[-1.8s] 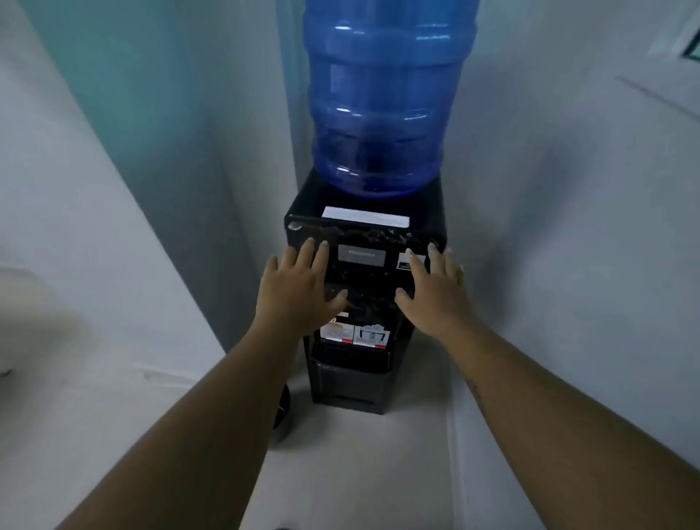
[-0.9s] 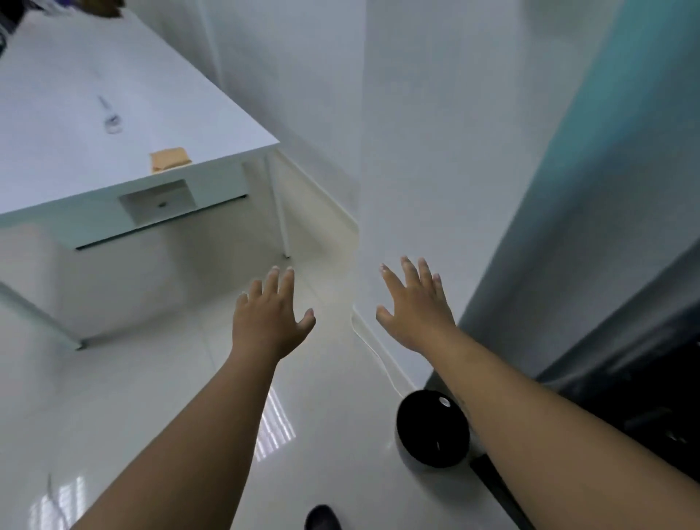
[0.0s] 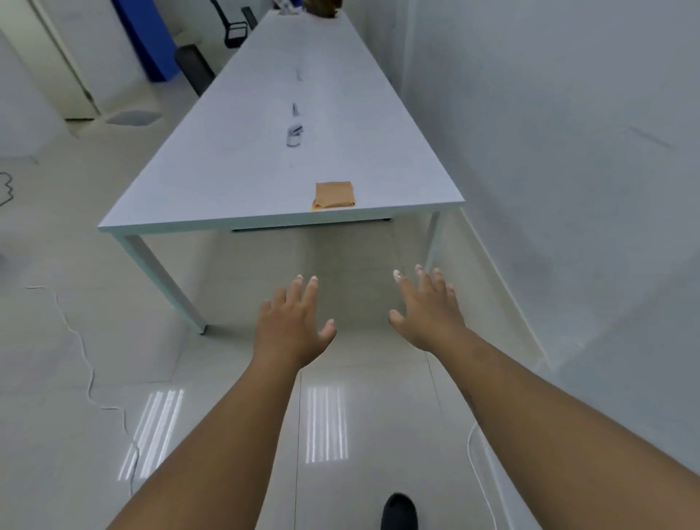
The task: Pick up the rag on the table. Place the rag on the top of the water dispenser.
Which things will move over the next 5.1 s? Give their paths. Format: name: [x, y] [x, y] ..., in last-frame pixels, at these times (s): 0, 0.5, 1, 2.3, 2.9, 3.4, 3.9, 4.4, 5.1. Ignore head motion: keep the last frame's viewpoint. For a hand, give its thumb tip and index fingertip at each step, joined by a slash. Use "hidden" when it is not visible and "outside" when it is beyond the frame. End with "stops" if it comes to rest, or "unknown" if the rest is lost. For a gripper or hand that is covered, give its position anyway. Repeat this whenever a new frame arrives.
orange rag: [334, 195] [334, 195] [334, 195] [335, 198] [332, 178] [346, 173] [386, 206] [413, 300] outside
left hand: [332, 318]/[312, 273] [310, 236]/[294, 209] [305, 193]/[298, 172] [321, 196]/[321, 201] [322, 166]/[320, 169] [339, 154]/[340, 160] [387, 187]/[389, 192] [423, 276]/[426, 279] outside
right hand: [393, 308]/[399, 267] [353, 232]/[358, 207] [342, 194]/[348, 177] [351, 202]/[347, 199] [339, 162]/[338, 167] [356, 158]/[356, 166] [399, 198]/[396, 205] [428, 305]/[424, 316] outside

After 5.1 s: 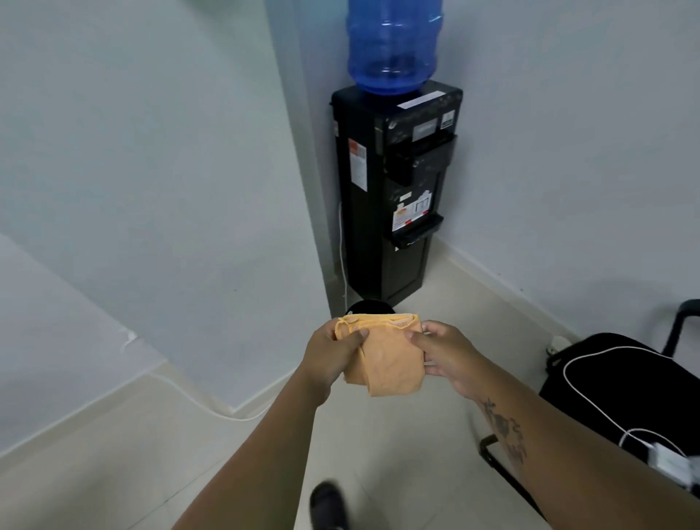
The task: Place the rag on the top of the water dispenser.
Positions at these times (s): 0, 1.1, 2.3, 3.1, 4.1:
orange rag: [383, 353] [390, 129] [385, 96] [391, 100] [399, 101]
left hand: [364, 329]/[363, 326] [381, 105]/[370, 108] [404, 87]/[373, 84] [409, 93]/[384, 90] [412, 97]/[388, 97]
right hand: [407, 332]/[406, 338] [407, 121]/[406, 127] [428, 89]/[426, 87] [427, 92]/[420, 88] [432, 90]/[428, 98]

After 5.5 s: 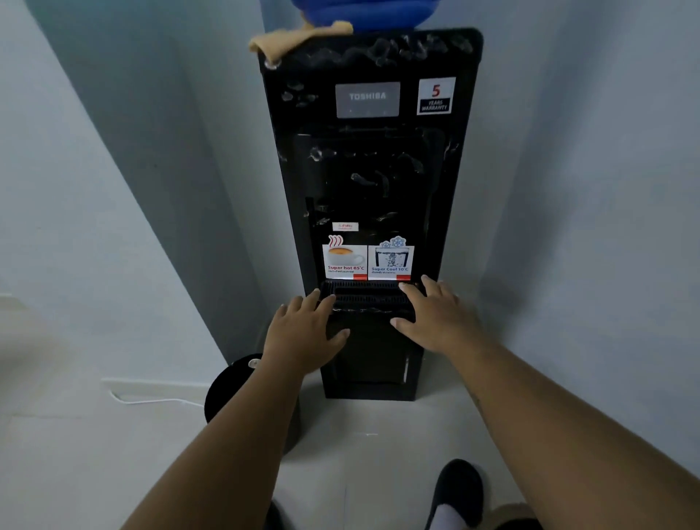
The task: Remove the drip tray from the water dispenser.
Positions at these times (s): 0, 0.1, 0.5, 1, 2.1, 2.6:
black slotted drip tray grate: [367, 294] [367, 294] [367, 294] [369, 292] [421, 88] [411, 22]
left hand: [349, 326]/[333, 289] [346, 318]/[333, 285] [347, 305]/[340, 282] [341, 300]/[339, 288] [375, 105]/[368, 98] [395, 22]/[374, 46]
right hand: [393, 316]/[405, 278] [389, 313]/[399, 279] [387, 299]/[396, 290] [390, 302]/[394, 292] [467, 109]/[470, 94] [432, 20]/[430, 49]

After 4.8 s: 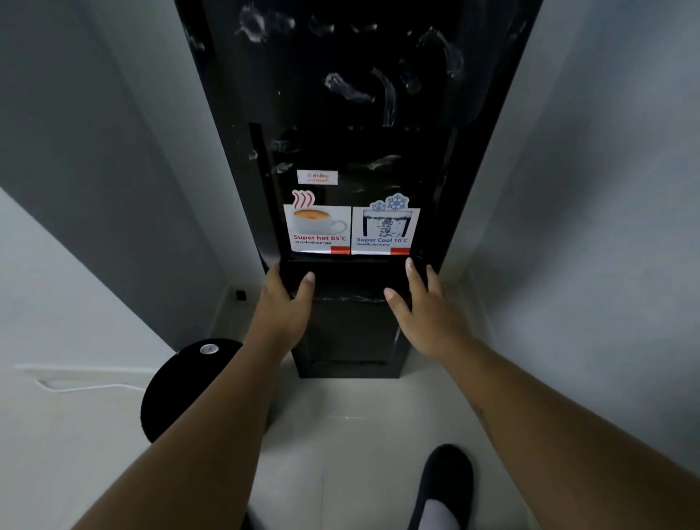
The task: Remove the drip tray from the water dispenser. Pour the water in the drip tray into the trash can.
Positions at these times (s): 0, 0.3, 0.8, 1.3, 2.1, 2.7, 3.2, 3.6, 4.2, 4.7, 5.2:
black drip tray: [348, 282] [350, 282] [351, 280] [353, 268] [233, 355] [162, 421] [156, 430] [166, 427] [180, 406] [176, 400] [174, 389]
left hand: [311, 271]/[286, 258] [275, 257]/[294, 278] [275, 256]/[295, 280] [271, 244]/[290, 270] [79, 354]/[143, 372] [25, 454]/[95, 442] [49, 460]/[96, 448] [62, 449]/[108, 441] [86, 422]/[120, 434] [82, 422]/[115, 427] [110, 406]/[113, 418]
right hand: [389, 290]/[408, 258] [420, 257]/[422, 264] [425, 255]/[415, 268] [428, 240]/[415, 259] [344, 307]/[322, 314] [255, 359]/[243, 367] [232, 372]/[224, 375] [244, 381]/[232, 389] [246, 371]/[244, 387] [245, 367]/[242, 381] [243, 360]/[244, 368]

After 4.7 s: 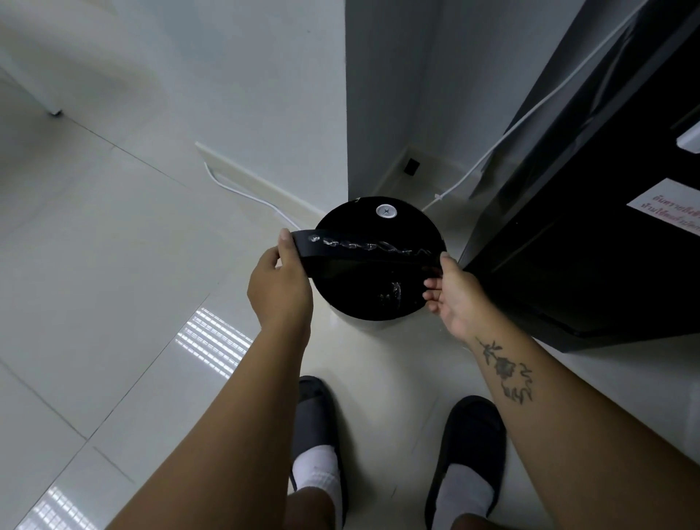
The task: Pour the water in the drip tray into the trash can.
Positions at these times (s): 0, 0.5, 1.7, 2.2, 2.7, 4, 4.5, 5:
black drip tray: [369, 256] [371, 240] [363, 239] [364, 233] [363, 235] [356, 232] [354, 232] [360, 239]
left hand: [279, 229]/[303, 252] [310, 225]/[303, 240] [302, 223]/[288, 232] [301, 219]/[289, 225] [298, 222]/[293, 229] [291, 221]/[287, 227] [287, 222]/[283, 227] [289, 224]/[295, 229]
right hand: [441, 255]/[427, 269] [443, 246]/[436, 255] [426, 248]/[436, 252] [431, 230]/[433, 242] [442, 223]/[426, 237] [440, 223]/[419, 232] [438, 225]/[420, 232] [438, 228]/[415, 240]

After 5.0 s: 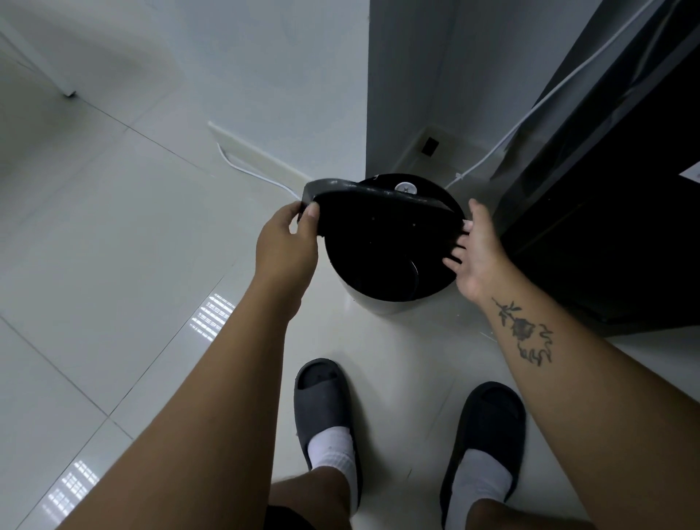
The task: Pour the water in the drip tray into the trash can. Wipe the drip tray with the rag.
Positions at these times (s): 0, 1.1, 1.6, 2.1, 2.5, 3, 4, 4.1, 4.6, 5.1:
black drip tray: [383, 214] [376, 259] [565, 109] hidden hidden hidden hidden hidden hidden hidden
left hand: [309, 196]/[315, 204] [294, 241]/[315, 240] outside/[346, 37] unknown
right hand: [466, 203]/[440, 217] [464, 246]/[457, 235] outside unknown

